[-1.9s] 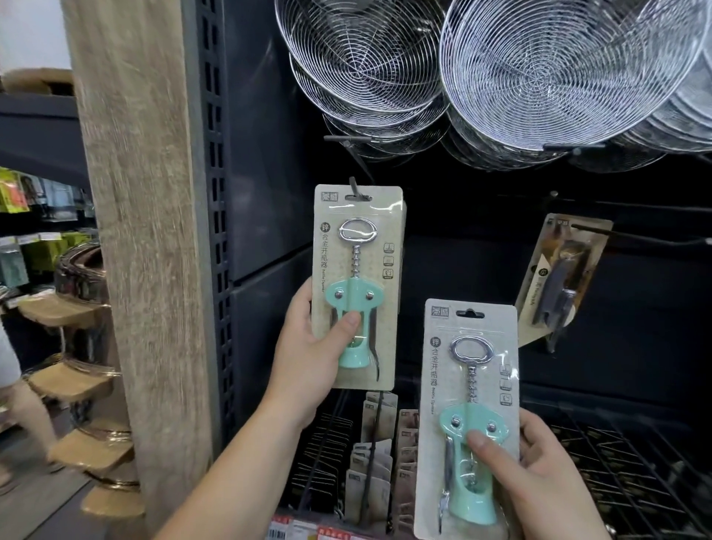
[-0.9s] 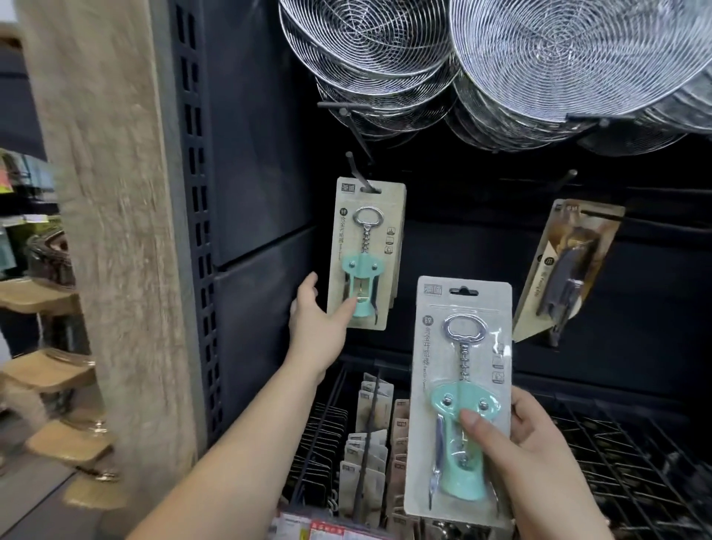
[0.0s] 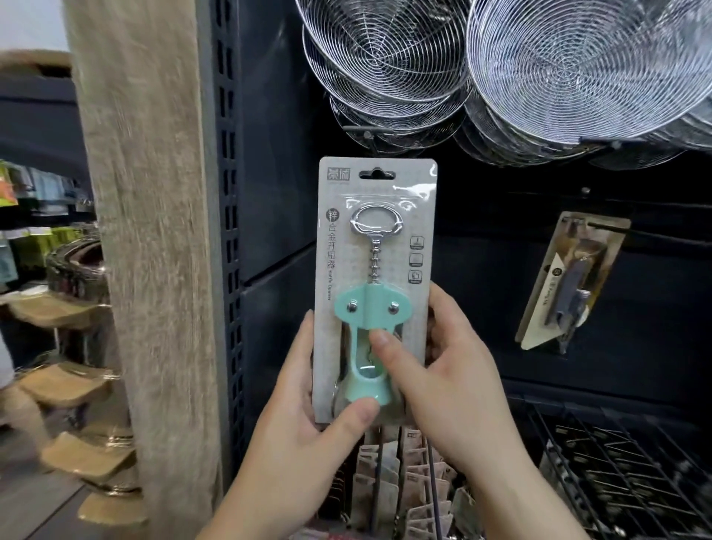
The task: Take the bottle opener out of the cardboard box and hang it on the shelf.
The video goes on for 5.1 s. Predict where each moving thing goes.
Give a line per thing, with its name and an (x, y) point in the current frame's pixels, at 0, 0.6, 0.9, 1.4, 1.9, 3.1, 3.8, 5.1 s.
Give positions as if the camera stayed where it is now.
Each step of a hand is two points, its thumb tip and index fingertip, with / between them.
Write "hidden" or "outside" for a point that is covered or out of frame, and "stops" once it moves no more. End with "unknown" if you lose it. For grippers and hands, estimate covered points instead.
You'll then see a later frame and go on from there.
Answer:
mint corkscrew bottle opener pack: (373, 294) (367, 284) (374, 276) (370, 264) stops
left hand: (383, 424)/(349, 318) (361, 365)/(344, 316) (366, 338)/(334, 305) (456, 489)/(437, 421) outside unknown
right hand: (370, 338)/(387, 294) (361, 315)/(392, 267) (367, 300)/(404, 261) (538, 478)/(592, 425) unknown

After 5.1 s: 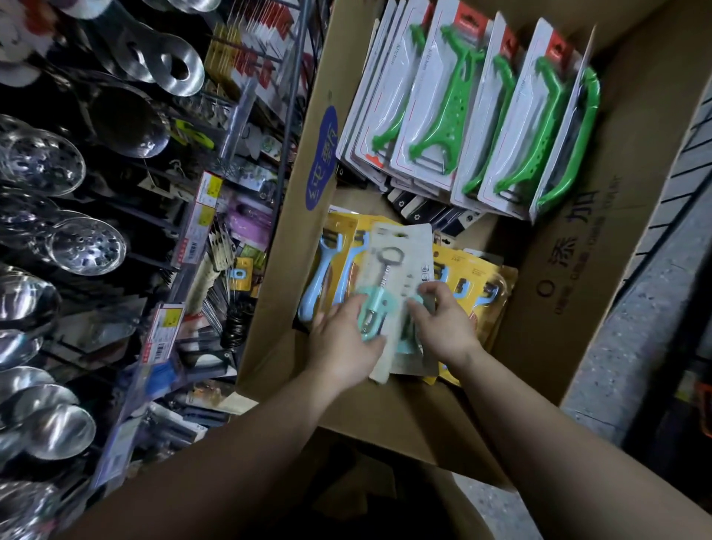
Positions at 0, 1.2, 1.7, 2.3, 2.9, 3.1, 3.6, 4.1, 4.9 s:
mint corkscrew bottle opener pack: (378, 299) (370, 234) (322, 291) outside outside outside outside outside hidden
mint corkscrew bottle opener pack: (414, 306) (410, 311) (482, 402) outside outside hidden hidden hidden hidden
left hand: (384, 333)/(364, 290) (386, 308)/(383, 288) (327, 417)/(309, 374) outside outside unknown
right hand: (411, 296)/(417, 287) (426, 299)/(420, 271) (495, 410)/(480, 362) outside unknown

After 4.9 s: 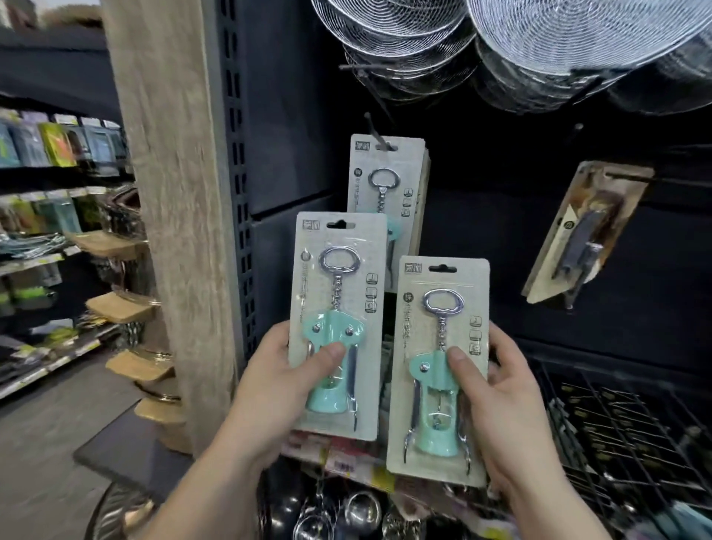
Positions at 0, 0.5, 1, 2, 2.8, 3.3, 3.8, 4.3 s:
mint corkscrew bottle opener pack: (336, 325) (339, 256) (361, 229) (377, 221) hidden hidden hidden hidden
mint corkscrew bottle opener pack: (438, 370) (435, 347) (441, 349) (441, 339) (364, 248) (364, 235) (374, 223) (385, 249)
left hand: (341, 348)/(330, 327) (340, 290)/(332, 265) (364, 250)/(355, 235) (369, 249)/(325, 223) (368, 324)/(330, 229) (383, 300)/(350, 224) (369, 302)/(322, 258) outside/(559, 471)
right hand: (451, 351)/(467, 315) (446, 327)/(465, 292) (451, 332)/(470, 298) (453, 320)/(469, 287) (364, 279)/(414, 197) (368, 255)/(412, 182) (383, 268)/(426, 210) outside

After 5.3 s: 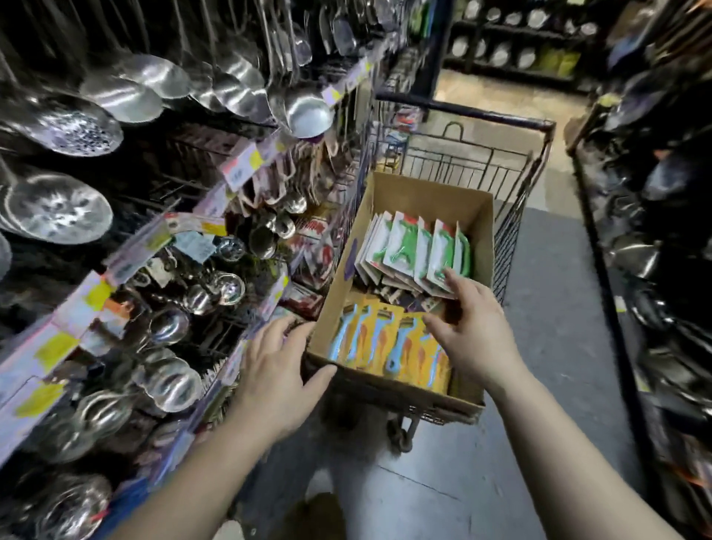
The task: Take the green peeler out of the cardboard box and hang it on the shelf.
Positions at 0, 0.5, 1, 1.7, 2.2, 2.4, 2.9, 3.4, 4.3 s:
green peeler pack: (404, 245) (404, 245) (404, 245) (404, 245) (403, 239) (395, 235) (385, 240) (398, 237) (385, 261)
green peeler pack: (463, 255) (463, 255) (463, 255) (463, 255) (456, 257) (447, 256) (439, 254) (440, 250) (431, 259)
left hand: (334, 362)/(310, 324) (367, 269)/(352, 243) (388, 283)/(369, 265) (396, 261)/(378, 253) (408, 247)/(382, 242) (398, 247)/(374, 242) (391, 252)/(373, 253) (403, 238)/(385, 249) (403, 270)/(369, 273)
right hand: (424, 315)/(444, 268) (422, 326)/(441, 295) (451, 293)/(460, 266) (441, 264)/(457, 249) (446, 261)/(469, 273) (435, 255)/(452, 267) (428, 250)/(464, 252) (429, 248)/(458, 239) (428, 256)/(440, 251)

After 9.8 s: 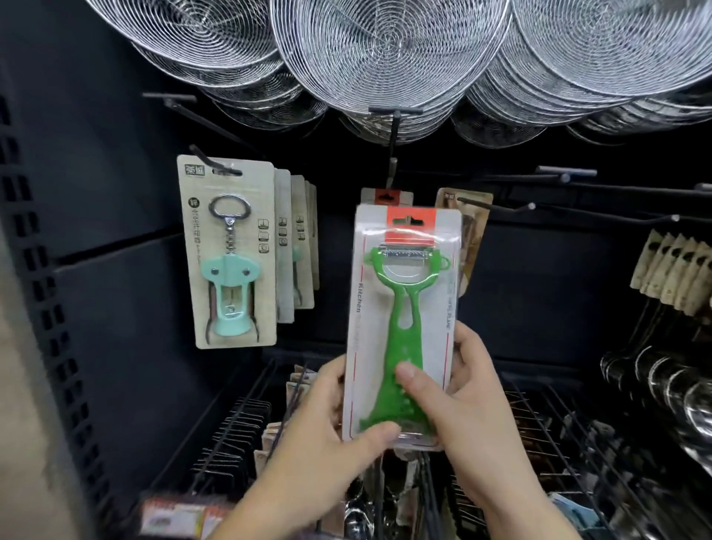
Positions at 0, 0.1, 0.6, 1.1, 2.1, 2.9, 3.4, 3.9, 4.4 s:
green peeler pack: (403, 325) (391, 311) (388, 276) (385, 280) (382, 255) hidden hidden hidden hidden
left hand: (393, 434)/(373, 363) (373, 423)/(365, 358) (384, 390)/(367, 315) (377, 354)/(356, 307) (371, 341)/(347, 321) outside unknown
right hand: (396, 378)/(420, 325) (384, 372)/(412, 312) (383, 337)/(423, 254) (392, 312)/(421, 274) (386, 342)/(411, 322) outside unknown

